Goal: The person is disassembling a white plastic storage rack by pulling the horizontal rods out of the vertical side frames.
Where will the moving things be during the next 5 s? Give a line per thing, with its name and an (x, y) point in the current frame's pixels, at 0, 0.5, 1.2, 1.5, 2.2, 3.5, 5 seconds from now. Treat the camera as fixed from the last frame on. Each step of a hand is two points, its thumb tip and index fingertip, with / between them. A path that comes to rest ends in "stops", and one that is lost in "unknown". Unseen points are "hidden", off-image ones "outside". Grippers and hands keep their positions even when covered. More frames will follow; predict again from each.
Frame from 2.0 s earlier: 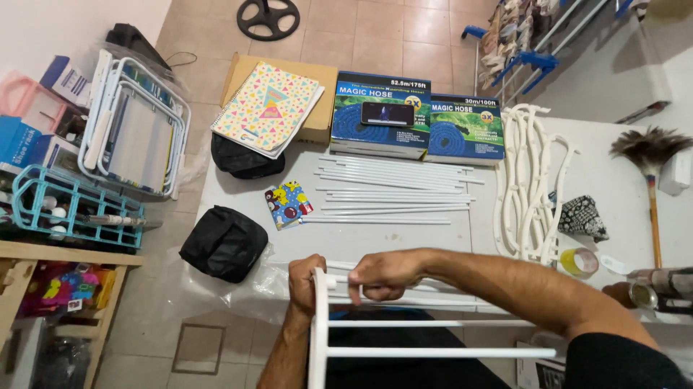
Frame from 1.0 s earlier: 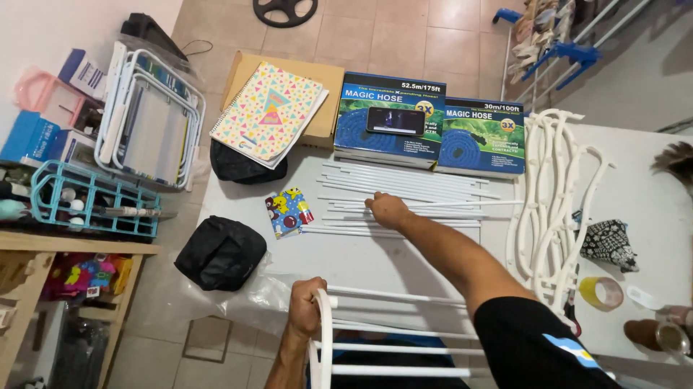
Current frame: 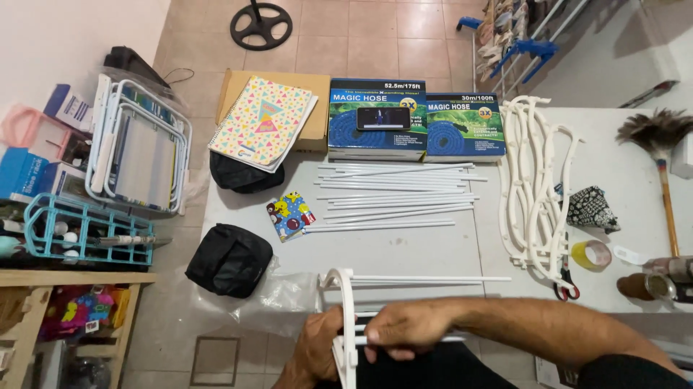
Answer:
white plastic rack side frame: (345, 324) (352, 306) (278, 282) (320, 286) (359, 279) (285, 254) (289, 335)
white rack rod: (455, 338) (475, 290) (538, 222) (453, 203) hidden hidden hidden
white rack rod: hidden hidden (413, 290) (430, 283) (440, 300) (512, 212) (397, 196)
white rack rod: (428, 279) (409, 278) (411, 232) (422, 220) (425, 245) (398, 231) (427, 294)
white rack rod: hidden hidden hidden hidden hidden (404, 283) (436, 321)
white rack rod: (417, 283) (403, 283) (402, 264) (409, 256) (426, 268) (394, 254) hidden
white rack rod: hidden hidden (398, 302) (411, 291) hidden (404, 292) (398, 322)
left hand: (354, 338)/(357, 322) (354, 307)/(345, 312) (299, 298)/(304, 295) (334, 292)/(335, 284) (346, 288)/(345, 293) (312, 282)/(309, 293) (331, 271)/(337, 270)
right hand: (369, 341)/(381, 364) (370, 317)/(390, 309) (468, 217)/(487, 223) (417, 200)/(402, 197) (352, 303)/(372, 321) (462, 205)/(456, 200) (354, 281)/(369, 290)

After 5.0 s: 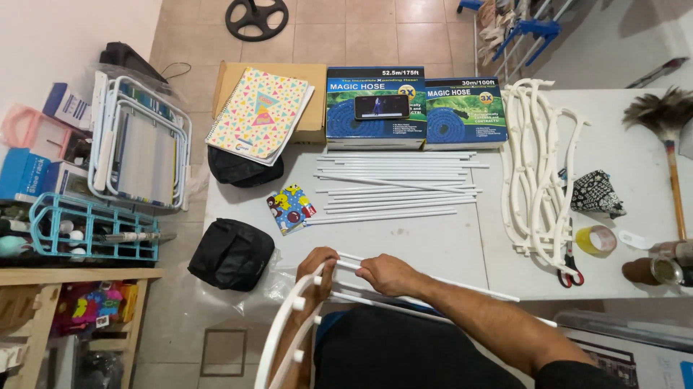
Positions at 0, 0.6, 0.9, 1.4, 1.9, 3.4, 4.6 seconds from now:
white plastic rack side frame: (292, 324) (237, 291) (218, 291) (282, 306) (310, 244) (309, 168) (110, 287)
white rack rod: (428, 280) (450, 263) (491, 233) (409, 181) (391, 184) (391, 184) (430, 254)
white rack rod: (439, 307) (447, 300) (394, 276) (410, 301) (443, 294) (458, 220) (386, 173)
white rack rod: hidden (444, 268) (376, 243) (408, 258) (430, 257) (422, 247) (311, 243)
white rack rod: (401, 309) (420, 306) (389, 283) (409, 290) (429, 296) (432, 287) (335, 302)
left hand: (333, 260)/(338, 259) (324, 243)/(328, 253) (288, 239)/(295, 250) (324, 252)/(328, 259) (340, 241)/(338, 238) (310, 218)/(320, 235) (137, 328)/(165, 334)
right hand: (356, 270)/(371, 278) (376, 262)/(385, 260) (422, 222)/(421, 214) (377, 190)/(367, 179) (365, 288)/(378, 299) (390, 230)/(404, 227) (414, 257)/(414, 259)

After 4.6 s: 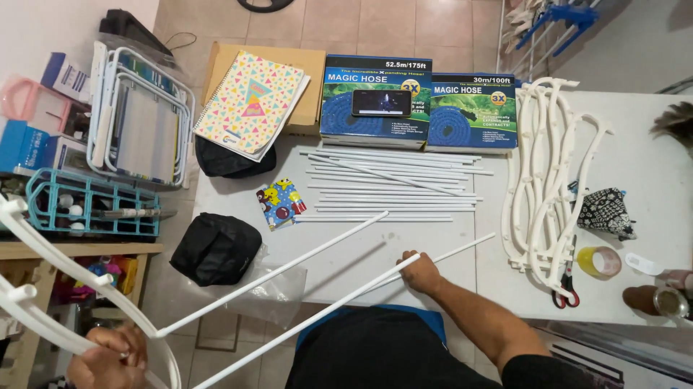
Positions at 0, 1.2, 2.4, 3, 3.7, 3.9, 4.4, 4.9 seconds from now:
white plastic rack side frame: (70, 303) (312, 176) (228, 171) (137, 209) (220, 169) (260, 149) (261, 141) (90, 252)
white rack rod: (276, 273) (448, 287) (423, 250) (420, 198) (368, 229) (368, 229) (368, 229) (370, 288)
white rack rod: (309, 321) (405, 343) (418, 305) (370, 333) (417, 328) (431, 337) (458, 313) (372, 251)
left hand: (95, 347)/(129, 349) (297, 276)/(321, 276) (274, 231)/(291, 241) (232, 269)/(252, 289) (276, 268)/(288, 283) (303, 247)/(307, 252) (305, 275)/(321, 267) (160, 290)/(190, 295)
right hand: (405, 265)/(404, 267) (349, 262)/(355, 283) (358, 257)/(374, 251) (398, 196)/(391, 191) (331, 328)/(357, 330) (352, 329)/(374, 337) (368, 301)/(385, 306) (370, 299)/(363, 287)

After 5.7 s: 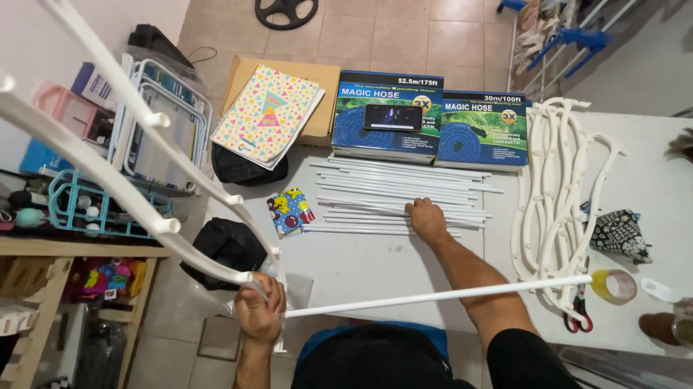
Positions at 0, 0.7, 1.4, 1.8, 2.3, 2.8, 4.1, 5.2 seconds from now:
white plastic rack side frame: (162, 184) (212, 164) (358, 132) (210, 125) (244, 110) (203, 118) (316, 132) (599, 189)
white rack rod: (439, 296) (447, 302) (426, 300) (419, 278) (410, 287) (381, 287) (398, 222) (398, 222)
left hand: (245, 292)/(271, 292) (267, 279)/(286, 284) (289, 279)/(305, 287) (250, 256)/(278, 270) (255, 243)/(277, 264) (231, 259)/(251, 274) (275, 313)/(274, 330) (465, 302)/(461, 303)
right hand: (417, 215)/(411, 212) (412, 239)/(410, 225) (362, 290)/(383, 317) (345, 292)/(371, 290) (364, 294)/(389, 298) (352, 290)/(368, 299) (375, 272)/(372, 257) (607, 279)/(596, 293)

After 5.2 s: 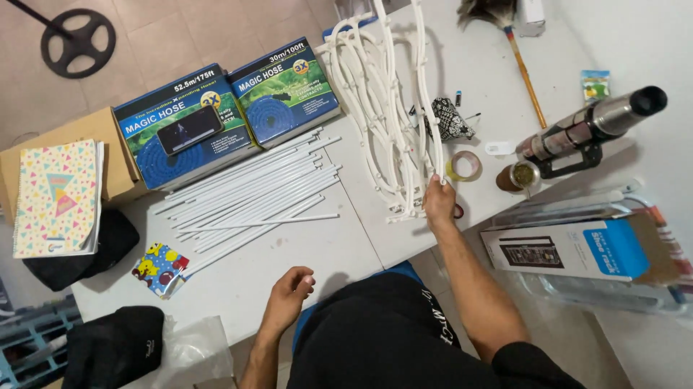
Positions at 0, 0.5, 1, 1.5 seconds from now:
white plastic rack side frame: (409, 92) (400, 117) stops
left hand: (309, 277)/(314, 276) (334, 277)/(337, 279) (341, 270)/(341, 271) (258, 277)/(260, 277)
right hand: (437, 175)/(434, 192) (431, 184)/(440, 180) (383, 237)/(378, 230) (316, 227)/(318, 211)

